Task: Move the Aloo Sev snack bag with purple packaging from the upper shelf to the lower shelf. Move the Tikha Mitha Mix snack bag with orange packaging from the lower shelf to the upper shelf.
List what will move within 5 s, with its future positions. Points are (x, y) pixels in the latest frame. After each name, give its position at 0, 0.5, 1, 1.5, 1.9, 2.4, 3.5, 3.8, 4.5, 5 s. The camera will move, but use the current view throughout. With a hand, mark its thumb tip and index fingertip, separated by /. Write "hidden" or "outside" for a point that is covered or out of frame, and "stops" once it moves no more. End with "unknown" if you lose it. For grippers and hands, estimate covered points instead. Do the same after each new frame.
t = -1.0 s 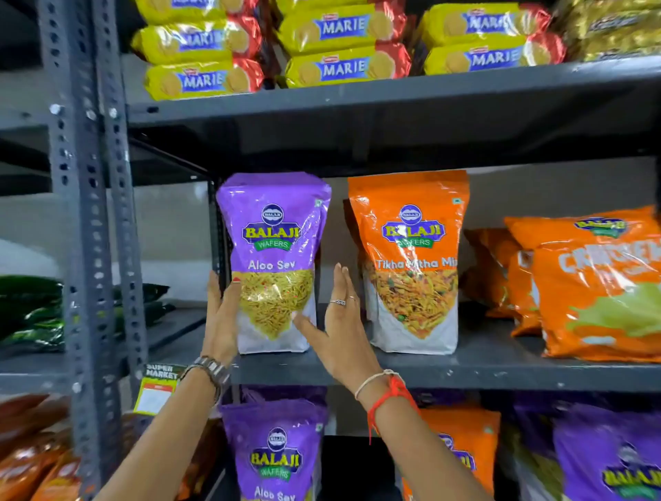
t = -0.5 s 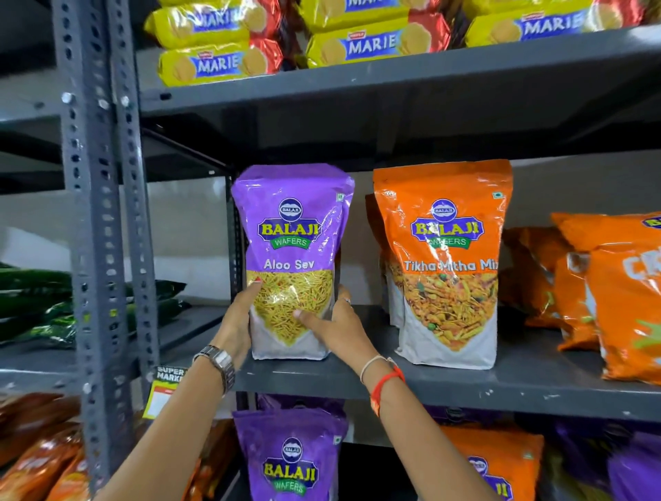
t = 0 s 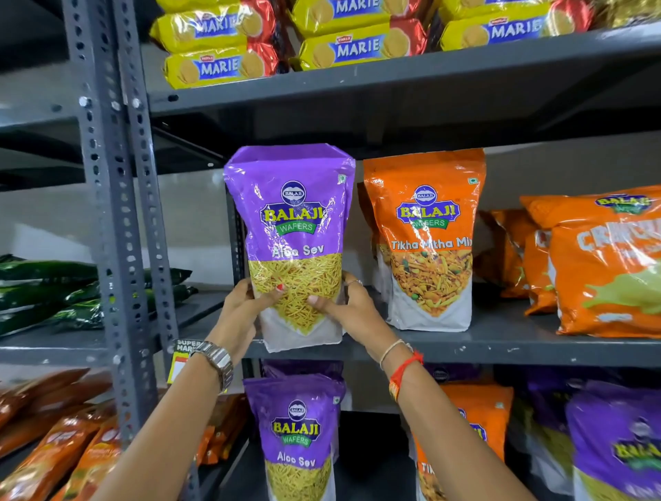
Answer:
purple Aloo Sev snack bag: (293, 248) (310, 299) (349, 465) (354, 462) (357, 452) (366, 466) stops
orange Tikha Mitha Mix snack bag: (470, 439) (470, 439) (470, 439) (470, 439) (470, 439) (455, 452) (421, 437) (345, 324) (270, 230) (282, 248)
left hand: (283, 292)/(279, 278) (303, 388)/(284, 355) outside outside outside/(330, 490) outside/(413, 478) outside/(361, 460) (304, 389)/(305, 361) (249, 263)/(250, 263) (260, 276)/(259, 275)
right hand: (302, 300)/(320, 278) (336, 390)/(352, 345) outside/(387, 480) outside/(387, 470) outside/(413, 492) outside/(496, 488) outside (370, 418)/(387, 385) (279, 263)/(301, 268) (291, 278)/(315, 275)

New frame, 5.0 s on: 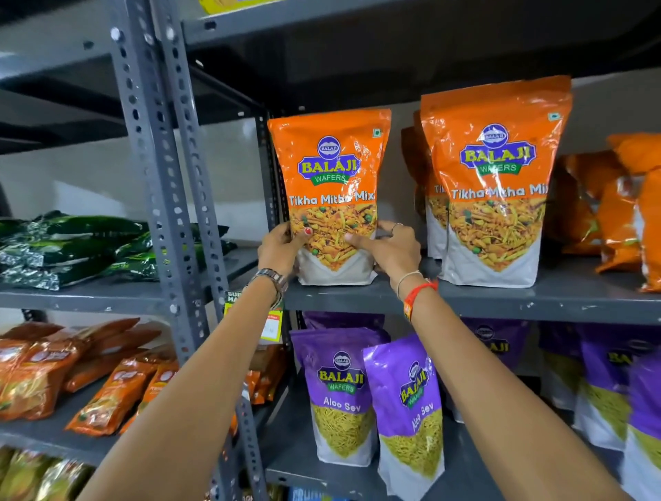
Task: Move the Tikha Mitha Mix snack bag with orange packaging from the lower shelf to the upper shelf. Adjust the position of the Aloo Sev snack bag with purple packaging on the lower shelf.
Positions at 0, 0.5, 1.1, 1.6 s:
purple Aloo Sev snack bag: (407, 413) (407, 413) (398, 397) (422, 398)
orange Tikha Mitha Mix snack bag: (332, 198) (339, 224) stops
left hand: (308, 229)/(305, 228) (349, 341)/(337, 334) (395, 456)/(377, 439) (409, 445)/(400, 430)
right hand: (343, 230)/(364, 228) (441, 356)/(448, 350) (422, 424)/(431, 404) (445, 430)/(451, 416)

